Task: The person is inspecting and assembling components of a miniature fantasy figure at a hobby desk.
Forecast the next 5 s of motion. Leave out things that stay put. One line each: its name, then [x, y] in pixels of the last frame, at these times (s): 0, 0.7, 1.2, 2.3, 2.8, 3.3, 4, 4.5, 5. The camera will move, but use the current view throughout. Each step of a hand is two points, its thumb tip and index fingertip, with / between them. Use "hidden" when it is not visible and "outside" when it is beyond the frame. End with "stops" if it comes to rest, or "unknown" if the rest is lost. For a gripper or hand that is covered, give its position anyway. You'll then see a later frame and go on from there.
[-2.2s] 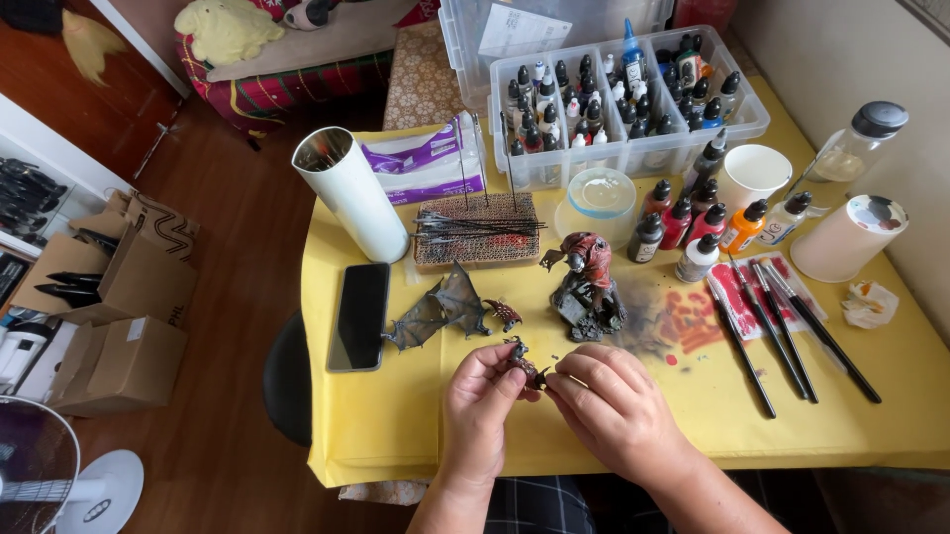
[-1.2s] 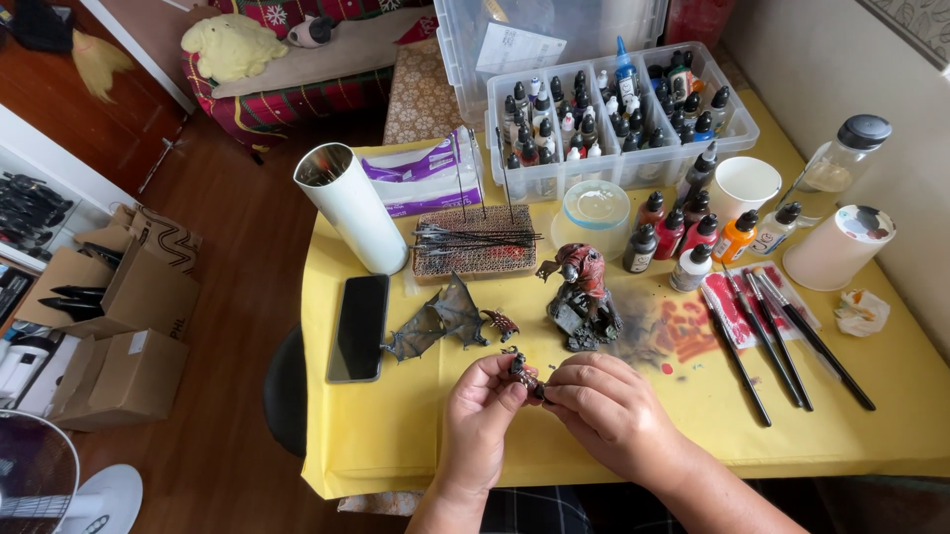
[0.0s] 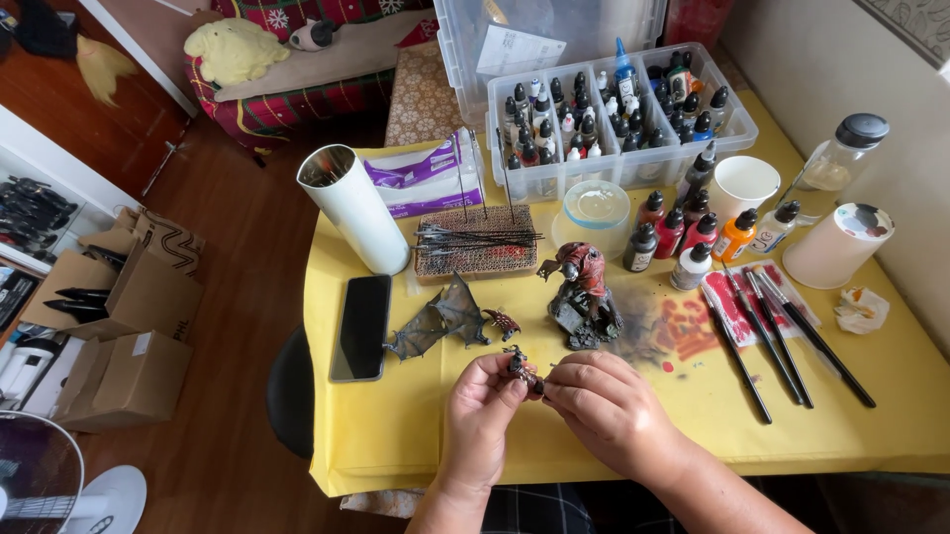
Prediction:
red spiked miniature limb piece: [522, 372] [501, 375] [533, 421] [537, 429] [540, 432] [528, 400] [544, 396] [541, 406] [566, 402]
small dark miniature claw piece: [537, 386] [520, 388] [559, 422] [559, 425] [563, 427] [553, 399] [563, 405] [591, 393] [604, 402]
left hand: [523, 380]/[517, 362] [498, 382]/[497, 364] [522, 433]/[516, 429] [534, 444]/[524, 442] [532, 450]/[529, 446] [523, 411]/[513, 400] [530, 389]/[535, 384] [527, 388]/[542, 388] [551, 382]/[561, 386]
right hand: [549, 397]/[548, 391] [566, 408]/[570, 377] [565, 442]/[561, 405] [564, 437]/[559, 411] [566, 437]/[560, 412] [562, 414]/[554, 372] [561, 417]/[567, 391] [596, 406]/[610, 390] [612, 413]/[612, 396]

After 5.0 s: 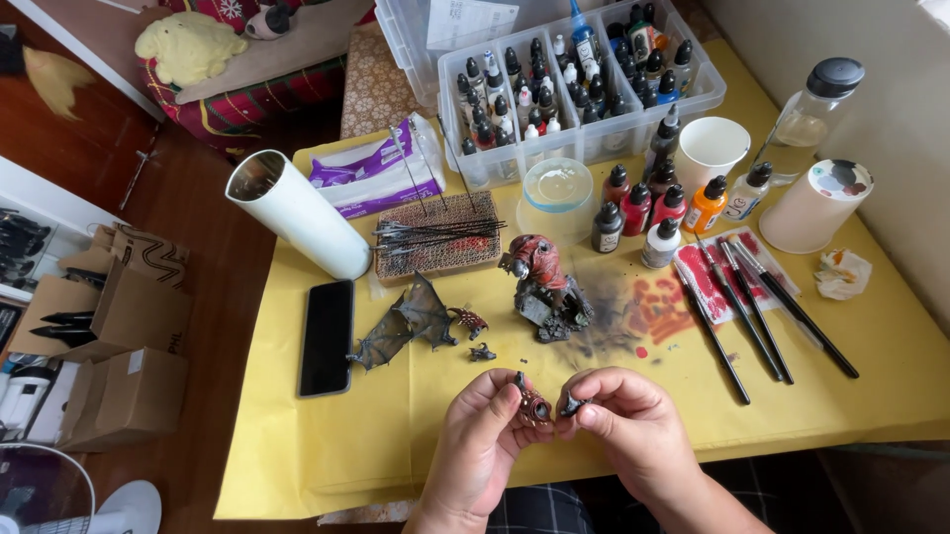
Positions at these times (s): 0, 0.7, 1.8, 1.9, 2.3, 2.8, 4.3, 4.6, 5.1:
red spiked miniature limb piece: [533, 406] [585, 385] [591, 390] [592, 389] [598, 387] [591, 400] [578, 388] [576, 377] [582, 392]
small dark miniature claw piece: [572, 405] [623, 380] [609, 401] [609, 402] [621, 396] [608, 415] [597, 396] [593, 383] [610, 399]
left hand: [516, 388]/[528, 389] [569, 365]/[577, 373] [580, 381]/[581, 377] [581, 384]/[578, 375] [592, 397]/[581, 377] [584, 393]/[580, 388] [572, 389]/[562, 380] [563, 378]/[561, 372] [573, 403]/[563, 393]
right hand: [580, 416]/[580, 398] [638, 395]/[635, 378] [645, 408]/[626, 393] [647, 402]/[629, 390] [645, 404]/[634, 393] [638, 428]/[628, 417] [613, 406]/[616, 388] [611, 401]/[610, 376] [610, 423]/[608, 383]

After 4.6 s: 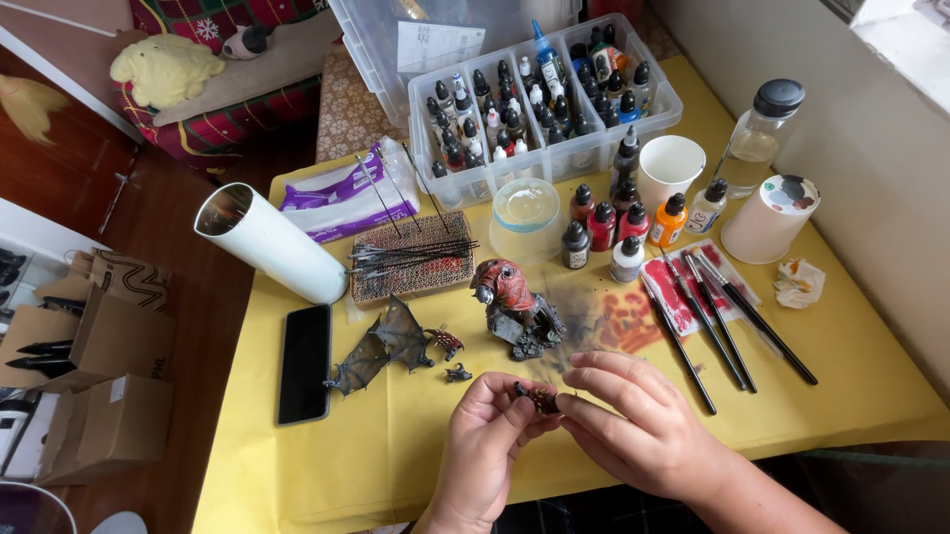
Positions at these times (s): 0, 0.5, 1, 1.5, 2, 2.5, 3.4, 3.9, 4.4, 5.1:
red spiked miniature limb piece: [539, 399] [541, 417] [547, 421] [551, 418] [546, 420] [550, 425] [548, 438] [551, 456] [543, 435] [530, 405]
small dark miniature claw piece: [555, 405] [568, 423] [572, 430] [575, 428] [569, 424] [569, 434] [571, 438] [573, 453] [564, 442] [556, 402]
left hand: [528, 399]/[527, 393] [533, 427]/[523, 418] [543, 429]/[537, 416] [546, 425]/[537, 413] [541, 426]/[534, 417] [546, 430]/[540, 420] [539, 442]/[534, 443] [543, 469]/[540, 468] [539, 443]/[533, 426] [520, 410]/[519, 397]
right hand: [569, 424]/[567, 400] [569, 447]/[566, 407] [565, 429]/[574, 424] [562, 431]/[571, 421] [568, 432]/[575, 421] [572, 440]/[576, 433] [569, 447]/[572, 438] [578, 464]/[575, 450] [570, 450]/[569, 440] [539, 426]/[546, 394]

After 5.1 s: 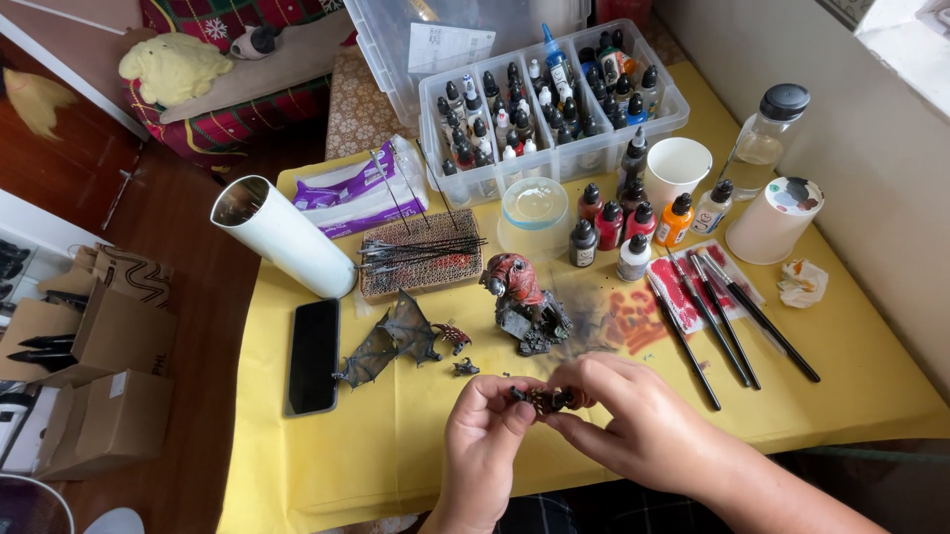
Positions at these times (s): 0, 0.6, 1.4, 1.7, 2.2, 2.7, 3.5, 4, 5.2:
red spiked miniature limb piece: [539, 400] [532, 398] [516, 405] [509, 409] [489, 406] [492, 405] [497, 397] [496, 397] [504, 407]
small dark miniature claw piece: [564, 398] [549, 391] [529, 405] [522, 414] [500, 413] [507, 402] [514, 389] stops
left hand: [529, 405]/[527, 393] [516, 394]/[520, 390] [498, 395]/[518, 392] [491, 398]/[510, 391] [479, 399]/[491, 394] [479, 392]/[493, 379] [497, 403]/[499, 378] [499, 403]/[496, 379] [505, 409]/[503, 387]
right hand: [548, 420]/[555, 389] [561, 396]/[555, 379] [535, 412]/[542, 398] [527, 424]/[529, 404] [516, 413]/[509, 408] [516, 405]/[516, 396] [526, 392]/[526, 395] [538, 387]/[535, 388] [526, 392]/[534, 398]

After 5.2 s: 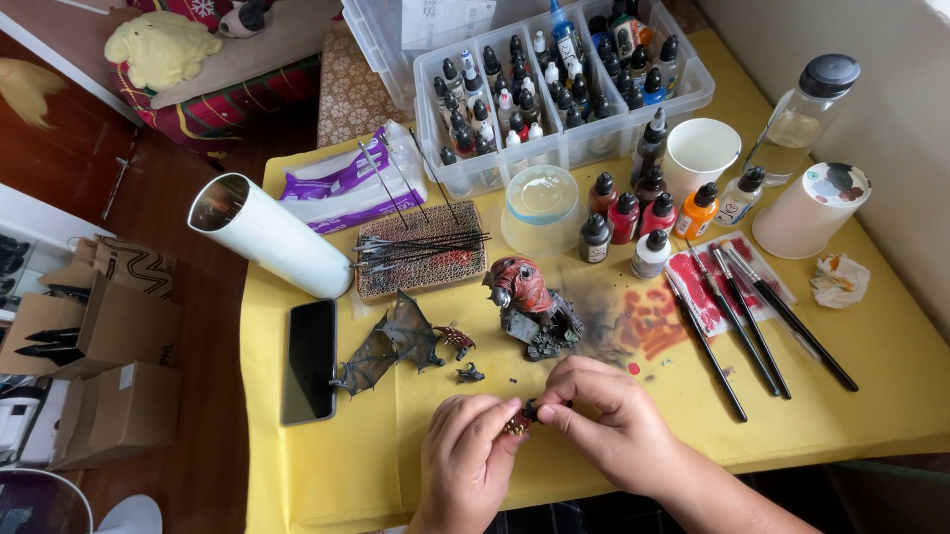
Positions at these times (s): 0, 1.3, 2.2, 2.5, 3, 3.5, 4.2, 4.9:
left hand: [518, 427]/[514, 402] [515, 435]/[511, 410] [513, 422]/[516, 397] [513, 424]/[521, 389] [508, 429]/[522, 396] [508, 425]/[524, 398] [498, 428]/[519, 412] [502, 432]/[519, 406]
right hand: [539, 408]/[548, 415] [534, 416]/[531, 413] [532, 426]/[517, 393] [531, 428]/[519, 394] [535, 417]/[519, 391] [532, 420]/[519, 395] [532, 427]/[520, 408] [541, 427]/[536, 405]

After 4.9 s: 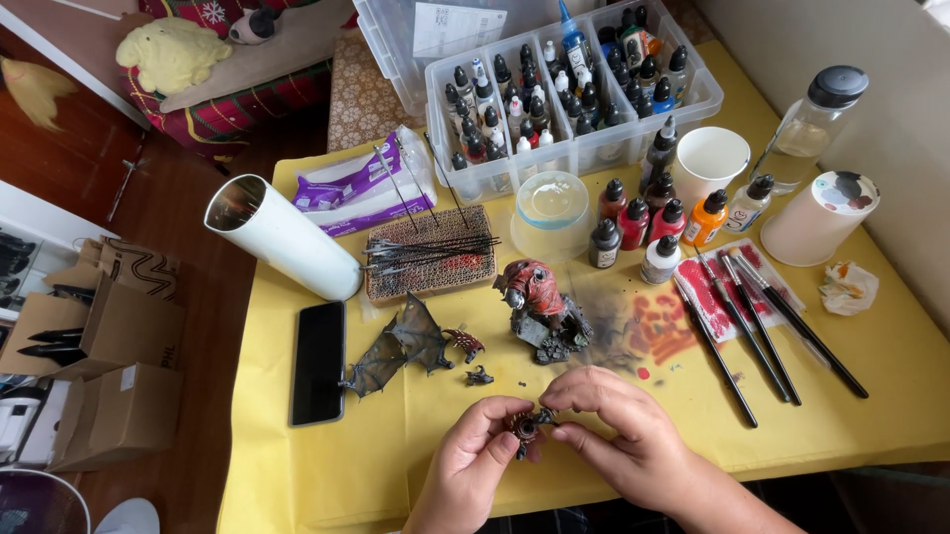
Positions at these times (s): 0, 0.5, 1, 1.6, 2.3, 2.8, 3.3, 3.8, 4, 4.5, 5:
red spiked miniature limb piece: [522, 427] [519, 426] [519, 425] [518, 443] [522, 444] [526, 447] [526, 447] [533, 451] [537, 454] [426, 423] [430, 406]
small dark miniature claw piece: [545, 417] [531, 417] [533, 414] [528, 424] [527, 420] [531, 424] [531, 423] [533, 427] [540, 429] [481, 417] [469, 408]
left hand: [514, 435]/[531, 409] [516, 433]/[529, 409] [521, 434]/[523, 408] [512, 429]/[527, 421] [512, 431]/[532, 408] [519, 435]/[534, 422] [518, 434]/[535, 421] [527, 437]/[539, 419] [534, 443]/[543, 426] [427, 434]/[424, 410] [430, 423]/[418, 410]
right hand: [555, 430]/[550, 407] [551, 429]/[539, 411] [543, 431]/[538, 404] [540, 440]/[531, 418] [542, 438]/[525, 404] [545, 437]/[531, 413] [543, 440]/[527, 408] [547, 440]/[537, 424] [549, 436]/[544, 423] [493, 421]/[490, 417] [523, 435]/[519, 424]

